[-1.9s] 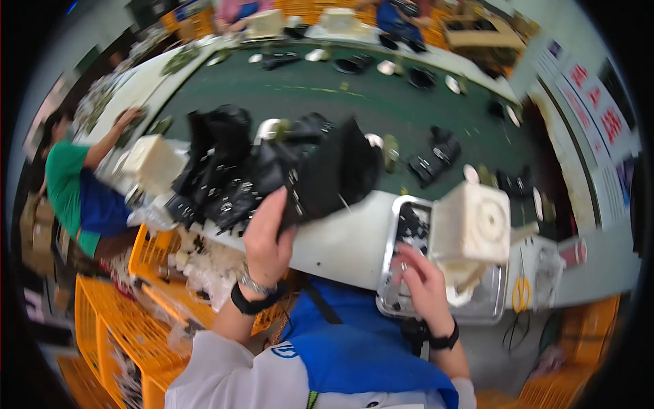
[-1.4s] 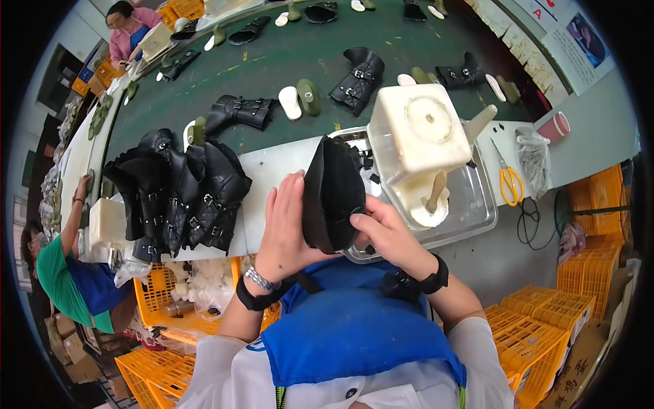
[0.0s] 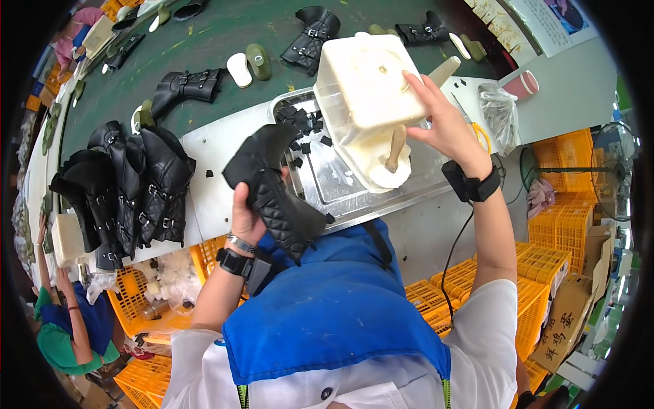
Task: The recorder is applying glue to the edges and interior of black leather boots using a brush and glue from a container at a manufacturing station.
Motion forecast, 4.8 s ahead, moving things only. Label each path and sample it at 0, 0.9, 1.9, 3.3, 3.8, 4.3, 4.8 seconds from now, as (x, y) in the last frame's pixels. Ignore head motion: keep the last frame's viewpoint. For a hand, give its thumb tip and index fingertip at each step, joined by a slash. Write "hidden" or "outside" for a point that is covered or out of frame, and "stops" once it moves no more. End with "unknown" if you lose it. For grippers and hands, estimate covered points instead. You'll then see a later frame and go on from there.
black leather boot with buckles: (274, 189) (231, 165) (320, 205) (336, 210) (339, 207) (333, 191) (317, 173)
wooden-handled glue brush: (395, 148) (395, 148) (418, 166) (434, 171) (456, 137) (425, 151) (409, 153)
left hand: (236, 185)/(276, 169) (248, 211)/(230, 157) (297, 231)/(328, 189) (308, 262)/(328, 186) (321, 248)/(326, 181) (315, 217)/(320, 169) (308, 206)/(307, 155)
right hand: (410, 130)/(406, 78) (403, 126)/(410, 85) (414, 163)/(416, 162) (413, 172)/(415, 165) (438, 134)/(433, 134) (405, 151)/(405, 149) (390, 154)/(389, 153)

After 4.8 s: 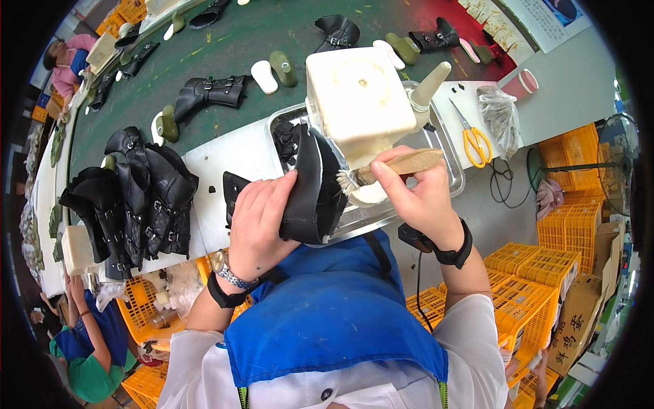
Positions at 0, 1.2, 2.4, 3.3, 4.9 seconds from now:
black leather boot with buckles: (307, 189) (287, 170) (291, 163) (278, 149) (238, 164)
wooden-handled glue brush: (391, 168) (379, 193) (363, 175) (355, 179) (403, 179)
left hand: (300, 221)/(295, 173) (299, 208)/(289, 157) (294, 193)/(285, 150) (272, 176)/(262, 145) (205, 164)/(237, 141)
right hand: (375, 168)/(376, 167) (365, 193)/(368, 189) (349, 174)/(356, 163) (349, 171)/(344, 175) (397, 179)/(400, 177)

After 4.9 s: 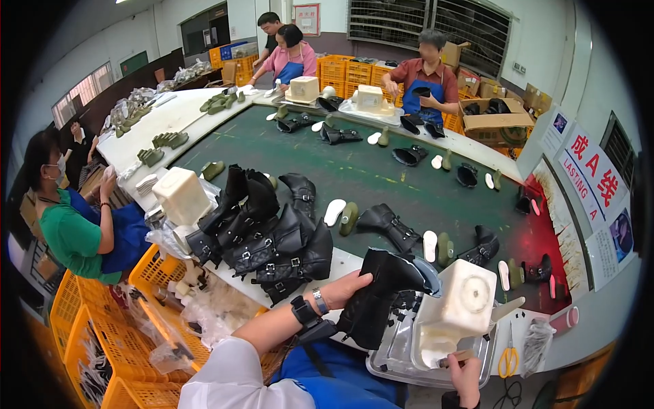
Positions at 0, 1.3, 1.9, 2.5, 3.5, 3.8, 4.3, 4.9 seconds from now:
black leather boot with buckles: (383, 291) (392, 337) (404, 352) (398, 345) (391, 345) (364, 291) (373, 294) (396, 303)
wooden-handled glue brush: (455, 359) (494, 340) (462, 324) (462, 336) (454, 335) (484, 349) (446, 348) (446, 343)
left hand: (371, 277)/(388, 277) (386, 322)/(401, 317) (401, 343)/(404, 339) (391, 337)/(397, 331) (383, 344)/(394, 332) (355, 284)/(364, 282) (358, 289)/(371, 290) (380, 300)/(396, 302)
right hand: (450, 358)/(452, 358) (503, 337)/(494, 335) (452, 324)/(453, 328) (452, 338)/(454, 343) (445, 334)/(446, 335) (479, 345)/(476, 345) (448, 356)/(453, 352) (406, 352)/(404, 338)

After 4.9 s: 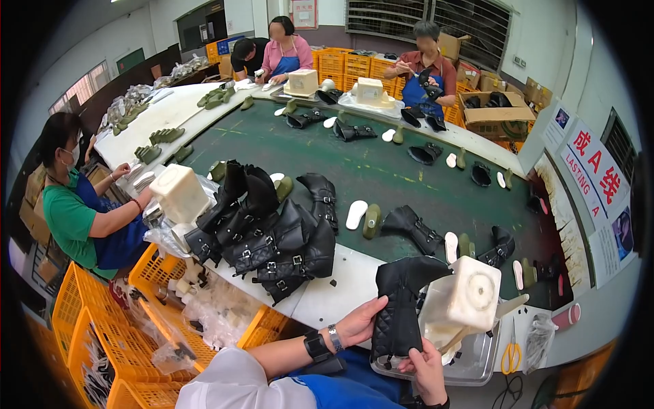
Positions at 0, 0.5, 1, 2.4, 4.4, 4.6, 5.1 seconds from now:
black leather boot with buckles: (402, 302) (411, 291) (387, 254) (370, 235) (402, 264) (404, 265) (384, 238)
left hand: (385, 299)/(402, 301) (390, 333)/(399, 327) (366, 295)/(368, 286) (348, 283)/(353, 260) (373, 303)/(378, 290) (375, 304)/(380, 291) (353, 270)/(354, 257)
right hand: (412, 351)/(410, 337) (418, 341)/(417, 329) (414, 398)/(411, 397) outside outside outside outside

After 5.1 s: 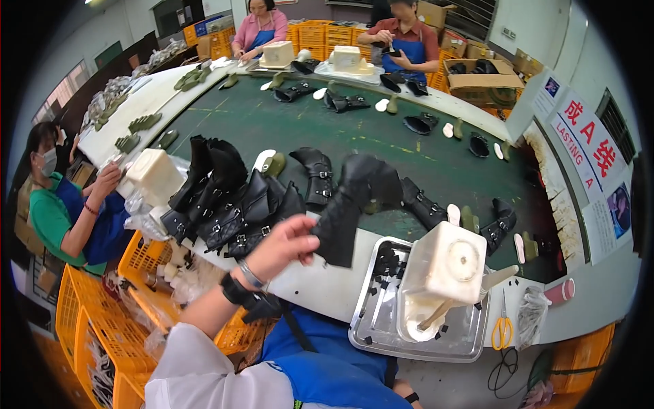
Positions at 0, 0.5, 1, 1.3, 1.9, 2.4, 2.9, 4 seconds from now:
black leather boot with buckles: (350, 204) (190, 75) (217, 120) (244, 141) stops
black leather boot with buckles: (268, 227) (268, 227) (268, 227) (268, 227) (268, 227) (277, 225) (278, 219) (366, 242)
left hand: (313, 239)/(316, 225) (175, 90)/(174, 85) (205, 134)/(203, 127) (201, 152)/(203, 137) (215, 176)/(220, 153) (274, 250)/(282, 214) (265, 230)/(261, 210) (354, 277)/(361, 248)
right hand: (403, 403)/(406, 401) (390, 393)/(393, 390) (367, 365)/(372, 364) (368, 370)/(373, 369) (385, 392)/(389, 390) (385, 391)/(387, 391) (383, 394)/(387, 392) (435, 323)/(455, 310)

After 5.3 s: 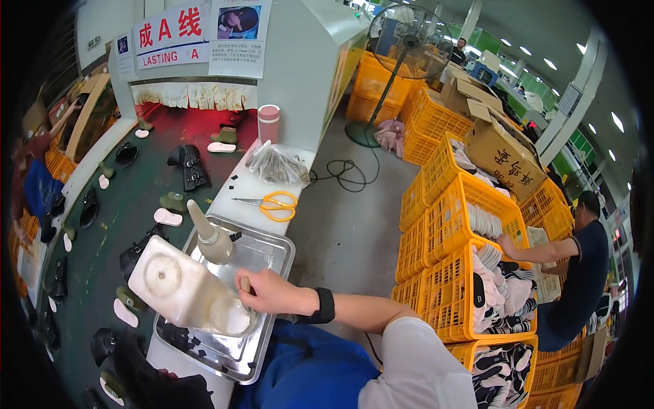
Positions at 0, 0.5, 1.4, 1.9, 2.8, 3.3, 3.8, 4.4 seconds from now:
black leather boot with buckles: (153, 380) (174, 378) (221, 370) (211, 363) (190, 360) (177, 358) (167, 358) (178, 382)
wooden-handled glue brush: (245, 289) (229, 268) (207, 320) (187, 316) (195, 323) (199, 335) (205, 335) (192, 274)
left hand: (181, 407)/(159, 376) (190, 402)/(181, 382) outside/(218, 371) (235, 390)/(191, 363) (216, 382)/(172, 364) (200, 379)/(163, 365) (184, 381)/(157, 368) outside/(172, 380)
right hand: (243, 293)/(242, 287) (245, 253)/(233, 258) (212, 326)/(204, 324) (187, 320)/(188, 315) (197, 326)/(194, 323) (203, 341)/(199, 338) (201, 340)/(205, 342) (194, 253)/(190, 262)

